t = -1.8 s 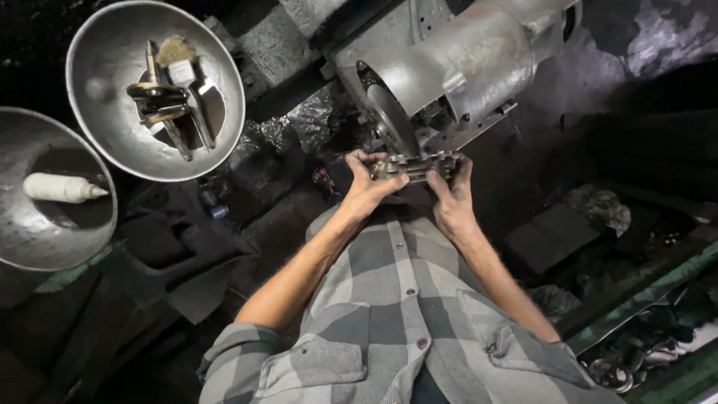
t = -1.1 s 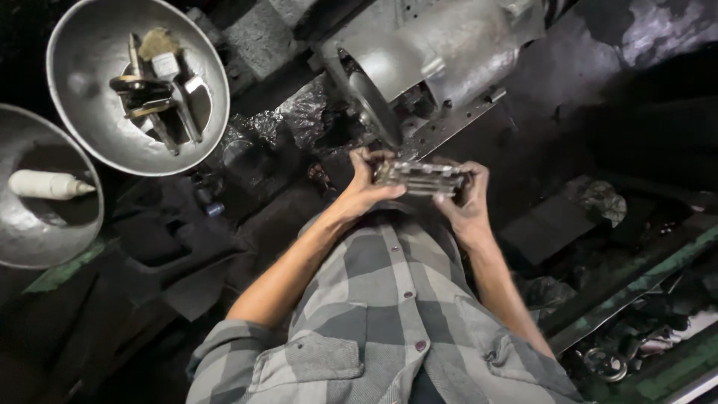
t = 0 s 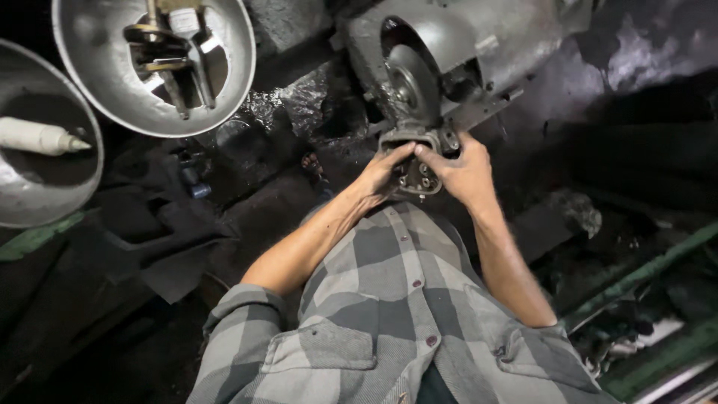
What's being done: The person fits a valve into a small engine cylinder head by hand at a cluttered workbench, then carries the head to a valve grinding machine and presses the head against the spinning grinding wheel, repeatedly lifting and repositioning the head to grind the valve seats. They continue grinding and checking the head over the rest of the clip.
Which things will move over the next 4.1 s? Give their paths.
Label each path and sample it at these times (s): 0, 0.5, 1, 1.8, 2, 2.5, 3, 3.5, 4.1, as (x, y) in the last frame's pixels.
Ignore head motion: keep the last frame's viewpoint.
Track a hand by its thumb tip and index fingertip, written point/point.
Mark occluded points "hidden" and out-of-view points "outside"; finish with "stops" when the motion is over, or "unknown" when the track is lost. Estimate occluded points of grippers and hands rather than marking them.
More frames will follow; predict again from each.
finned metal cylinder head: (417, 160) (376, 159) (378, 153) (391, 155) (393, 157) (399, 181) (402, 203) (429, 202) (436, 167)
left hand: (415, 140)/(425, 135) (374, 177)/(360, 149) (383, 175)/(364, 147) (392, 177)/(379, 151) (393, 176)/(378, 149) (393, 206)/(388, 171) (383, 232)/(398, 161) (385, 205)/(424, 168) (409, 144)/(442, 148)
right hand: (419, 148)/(434, 134) (394, 148)/(394, 134) (407, 127)/(385, 117) (412, 133)/(397, 124) (417, 134)/(399, 122) (410, 186)/(419, 156) (409, 220)/(425, 188) (437, 243)/(446, 182) (428, 184)/(453, 151)

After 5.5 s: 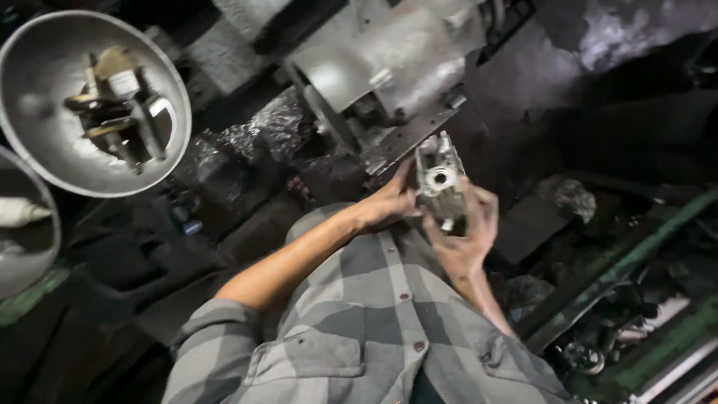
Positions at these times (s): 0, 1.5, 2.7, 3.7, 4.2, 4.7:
finned metal cylinder head: (440, 183) (371, 178) (369, 187) (381, 188) (387, 179) (382, 177)
left hand: (419, 202)/(427, 150) (354, 162)/(366, 146) (354, 170)/(361, 161) (375, 176)/(381, 152) (365, 158)/(393, 147) (366, 156)/(407, 153)
right hand: (424, 211)/(460, 182) (380, 165)/(391, 143) (380, 172)/(386, 157) (379, 183)/(403, 157) (371, 183)/(394, 150) (364, 181)/(392, 148)

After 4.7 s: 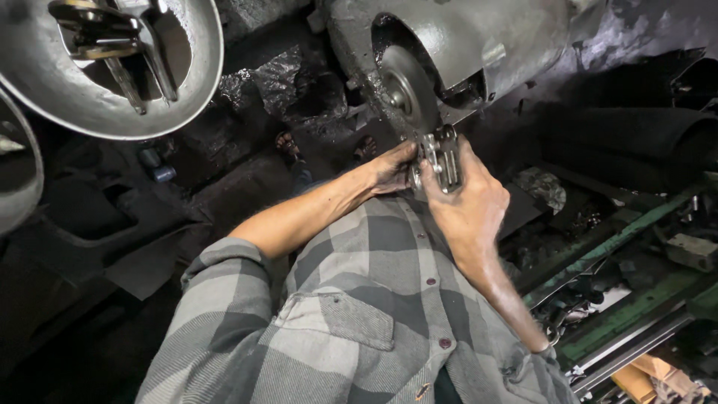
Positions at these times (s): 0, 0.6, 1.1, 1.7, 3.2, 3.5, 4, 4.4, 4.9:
finned metal cylinder head: (439, 160) (399, 176) (416, 186) (424, 176) (436, 152) (441, 178) (416, 167) (404, 156) (446, 182)
left hand: (424, 135)/(460, 136) (399, 174)/(384, 145) (414, 211)/(401, 166) (423, 193)/(401, 152) (413, 144)/(412, 117) (422, 189)/(424, 149) (405, 149)/(405, 132) (397, 135)/(395, 120) (435, 178)/(429, 147)
right hand: (424, 163)/(460, 132) (426, 179)/(429, 157) (437, 193)/(442, 164) (450, 152)/(435, 148) (438, 153)/(466, 130) (450, 196)/(474, 162) (430, 165)/(442, 147) (420, 151)/(434, 125) (467, 191)/(472, 159)

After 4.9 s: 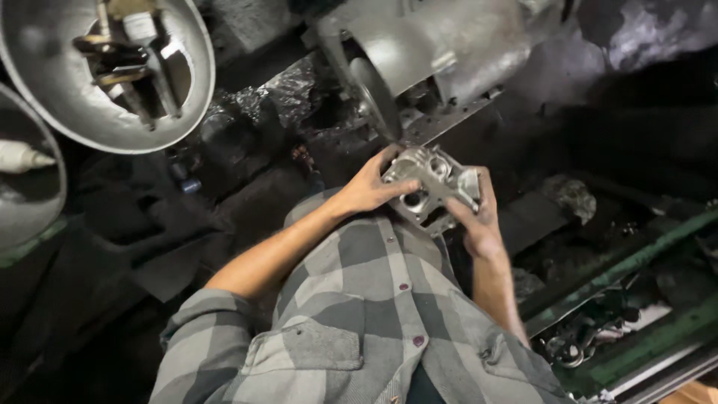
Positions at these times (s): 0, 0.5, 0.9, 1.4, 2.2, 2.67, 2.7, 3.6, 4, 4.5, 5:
finned metal cylinder head: (430, 187) (432, 180) (429, 165) (405, 194) (436, 175) (434, 183) (433, 182) (427, 176) (420, 168) (410, 169) (364, 198)
left hand: (418, 184)/(415, 154) (418, 187)/(409, 141) (418, 159)/(442, 144) (395, 184)/(424, 162) (424, 157)/(443, 141) (422, 167)/(446, 152) (419, 166)/(445, 150) (425, 156)/(450, 149) (414, 145)/(442, 127) (397, 143)/(426, 137) (313, 203)/(338, 163)
right hand: (449, 197)/(456, 165) (451, 181)/(457, 160) (406, 169)/(442, 143) (401, 194)/(436, 177) (431, 180)/(465, 162) (429, 186)/(463, 166) (428, 184)/(461, 165) (408, 172)/(445, 155) (407, 169)/(443, 151) (407, 163)/(433, 149) (398, 184)/(383, 171)

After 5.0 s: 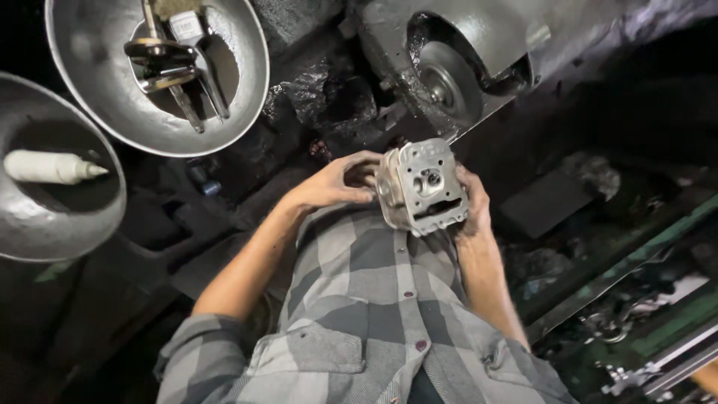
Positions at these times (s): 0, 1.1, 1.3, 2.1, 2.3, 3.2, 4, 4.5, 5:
finned metal cylinder head: (422, 186) (380, 187) (390, 192) (461, 174) (466, 168) (484, 146) (489, 146) (455, 170) (441, 166)
left hand: (375, 195)/(391, 153) (312, 169)/(333, 130) (359, 188)/(370, 139) (449, 186)/(451, 154) (454, 160)/(458, 134) (470, 146)/(468, 131) (483, 147)/(492, 125) (445, 176)/(450, 137) (433, 178)/(417, 152)
right hand: (457, 170)/(436, 158) (420, 179)/(396, 156) (422, 169)/(395, 159) (465, 192)/(488, 147) (457, 181)/(485, 147) (477, 156)/(502, 130) (475, 156)/(512, 111) (447, 184)/(477, 147) (449, 170)/(463, 144)

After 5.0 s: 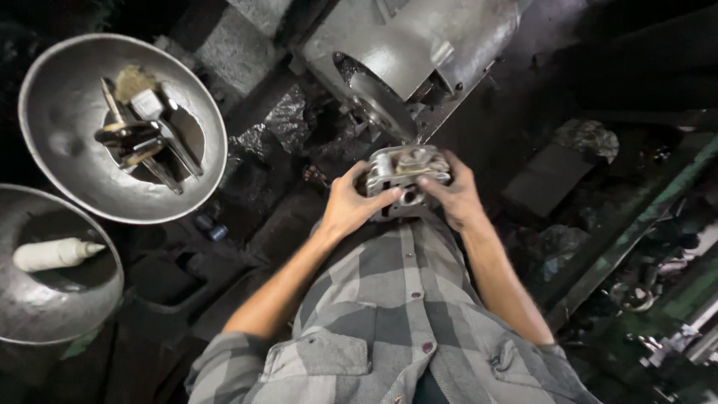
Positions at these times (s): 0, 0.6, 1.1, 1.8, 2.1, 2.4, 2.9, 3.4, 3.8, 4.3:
finned metal cylinder head: (407, 177) (384, 170) (382, 169) (410, 175) (427, 169) (424, 165) (421, 162) (363, 194) (412, 199) (417, 167)
left hand: (398, 192)/(381, 170) (386, 170)/(353, 155) (388, 170)/(355, 159) (404, 167)/(379, 155) (409, 152)/(413, 145) (407, 142)/(423, 138) (405, 136)/(431, 128) (340, 179)/(370, 162) (415, 228)/(375, 165) (432, 162)/(424, 143)
right hand: (417, 179)/(426, 151) (397, 153)/(387, 143) (396, 153)/(387, 143) (425, 161)/(424, 142) (440, 166)/(449, 137) (430, 161)/(440, 134) (416, 158)/(437, 135) (393, 183)/(389, 157) (439, 165)/(400, 152) (439, 130)/(431, 123)

